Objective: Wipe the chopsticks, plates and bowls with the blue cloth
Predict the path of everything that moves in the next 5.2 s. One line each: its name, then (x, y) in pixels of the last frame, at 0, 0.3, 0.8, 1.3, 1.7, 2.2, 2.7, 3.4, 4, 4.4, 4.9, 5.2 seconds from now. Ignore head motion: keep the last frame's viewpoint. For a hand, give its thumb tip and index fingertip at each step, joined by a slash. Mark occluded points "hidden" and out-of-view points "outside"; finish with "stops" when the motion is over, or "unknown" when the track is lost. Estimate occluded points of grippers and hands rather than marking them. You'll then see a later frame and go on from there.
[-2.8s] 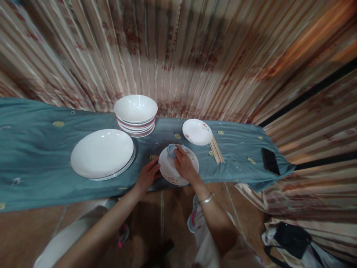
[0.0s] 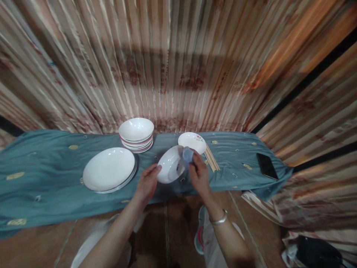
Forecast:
blue cloth: (187, 155) (161, 159) (181, 149) (175, 159) (158, 171) (175, 150) (182, 163) (161, 182) (156, 165) (158, 153) (177, 155) (184, 163)
small floral plate: (171, 165) (175, 162) (166, 166) (164, 169) (166, 167) (172, 170) (168, 172) (168, 171) (170, 168) (169, 174) stops
left hand: (163, 166)/(164, 166) (162, 169)/(163, 167) (157, 163)/(161, 165) (154, 164)/(155, 166) (157, 165)/(155, 165) (166, 166)/(167, 164) (156, 166)/(155, 166) (154, 167)/(156, 165) (152, 164)/(160, 162) (161, 169)/(162, 164) stops
right hand: (191, 165)/(185, 154) (162, 175)/(159, 164) (178, 159)/(178, 149) (175, 167)/(174, 160) (162, 184)/(157, 172) (177, 157)/(175, 150) (182, 168)/(180, 164) (162, 199)/(161, 188) (157, 178)/(153, 169) (163, 155)/(160, 157) (179, 155)/(177, 160) (185, 166)/(181, 165)

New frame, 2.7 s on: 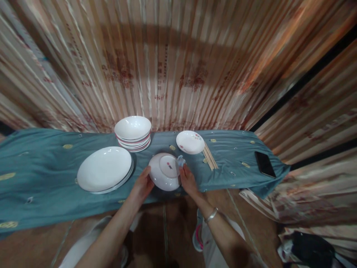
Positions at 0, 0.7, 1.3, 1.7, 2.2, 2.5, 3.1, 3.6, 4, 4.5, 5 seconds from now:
blue cloth: (181, 162) (159, 181) (154, 164) (156, 152) (176, 153) (183, 162) (170, 169) (168, 160) (175, 163) (172, 173) (161, 167)
left hand: (154, 166)/(153, 166) (152, 166)/(154, 164) (150, 163)/(158, 161) (159, 168)/(160, 163) stops
right hand: (181, 167)/(178, 163) (160, 199)/(159, 187) (155, 177)/(150, 169) (161, 154)/(158, 156) (177, 154)/(176, 159) (183, 165)/(180, 163) (169, 186)/(170, 173) (168, 169)/(168, 160) (175, 172)/(176, 164) (171, 188)/(172, 175) (161, 176)/(160, 166)

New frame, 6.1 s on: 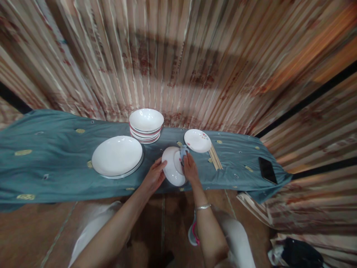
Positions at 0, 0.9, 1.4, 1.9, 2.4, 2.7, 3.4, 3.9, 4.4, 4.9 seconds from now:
blue cloth: (184, 152) (174, 168) (160, 154) (178, 146) (185, 157) (187, 168) (164, 166) (158, 152) (175, 148) (184, 156)
left hand: (169, 161)/(169, 157) (168, 161)/(168, 158) (168, 163)/(167, 160) (167, 161)/(167, 157) (163, 158)/(163, 156) (162, 158)/(163, 155) (160, 158)/(161, 157) (158, 154)/(163, 154) (165, 159)/(164, 156) (165, 157)/(164, 155)
right hand: (185, 156)/(184, 151) (170, 182)/(173, 169) (164, 157)/(161, 152) (181, 146)/(179, 153) (188, 162)/(186, 157) (182, 178)/(187, 169) (164, 181)/(161, 170) (162, 156)/(159, 151) (177, 148)/(173, 147) (186, 161)/(184, 156)

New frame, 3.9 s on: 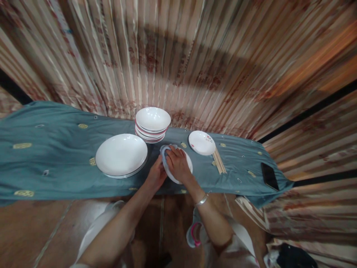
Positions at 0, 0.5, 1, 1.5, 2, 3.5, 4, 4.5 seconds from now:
blue cloth: (164, 153) (180, 149) (189, 158) (188, 168) (195, 164) (206, 170) hidden hidden
small floral plate: (178, 165) (177, 165) (177, 165) (177, 162) (182, 159) (203, 144) (203, 143) (203, 141)
left hand: (164, 154)/(169, 155) (171, 160)/(170, 157) (171, 158)/(170, 156) (169, 156)/(169, 155) (176, 154)/(176, 150) (196, 152)/(190, 144) (195, 149)/(190, 143) (196, 147)/(191, 143)
right hand: (168, 157)/(164, 151) (182, 149)/(178, 147) (190, 163)/(188, 157) (188, 183)/(189, 166) (192, 176)/(195, 163) (210, 157)/(205, 157) unknown

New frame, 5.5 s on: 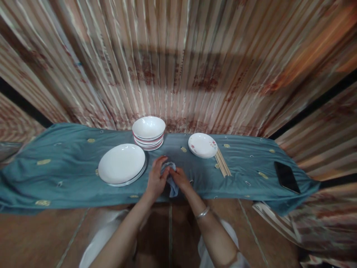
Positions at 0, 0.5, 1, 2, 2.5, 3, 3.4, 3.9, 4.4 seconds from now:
blue cloth: (171, 177) (152, 171) (151, 173) (174, 189) (202, 178) (183, 162) (184, 162) (177, 155) (165, 162)
plain white plate: (122, 164) (122, 164) (122, 164) (146, 173) (178, 168) (177, 167) stops
left hand: (169, 167)/(169, 159) (113, 162)/(100, 153) (109, 175)/(104, 163) (127, 181)/(121, 164) (167, 176)/(160, 162) (167, 169)/(162, 160) stops
right hand: (167, 167)/(167, 175) (142, 163)/(150, 168) (143, 164)/(148, 164) (170, 178)/(174, 190) (199, 172)/(199, 178) (184, 169)/(187, 162) (187, 166)/(183, 162) (181, 160)/(178, 154) (170, 167)/(164, 161)

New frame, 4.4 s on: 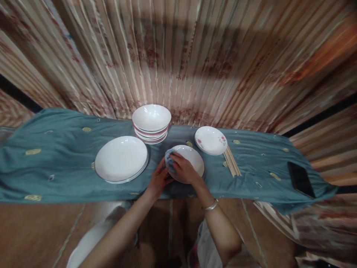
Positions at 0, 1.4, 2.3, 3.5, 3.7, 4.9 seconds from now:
blue cloth: (169, 157) (195, 151) (172, 151) (190, 165) (191, 158) (182, 175)
right hand: (173, 163)/(167, 156) (198, 160)/(193, 154) (175, 164)/(171, 155) (196, 166)/(192, 169) (195, 162)/(192, 165) (187, 180)/(184, 181)

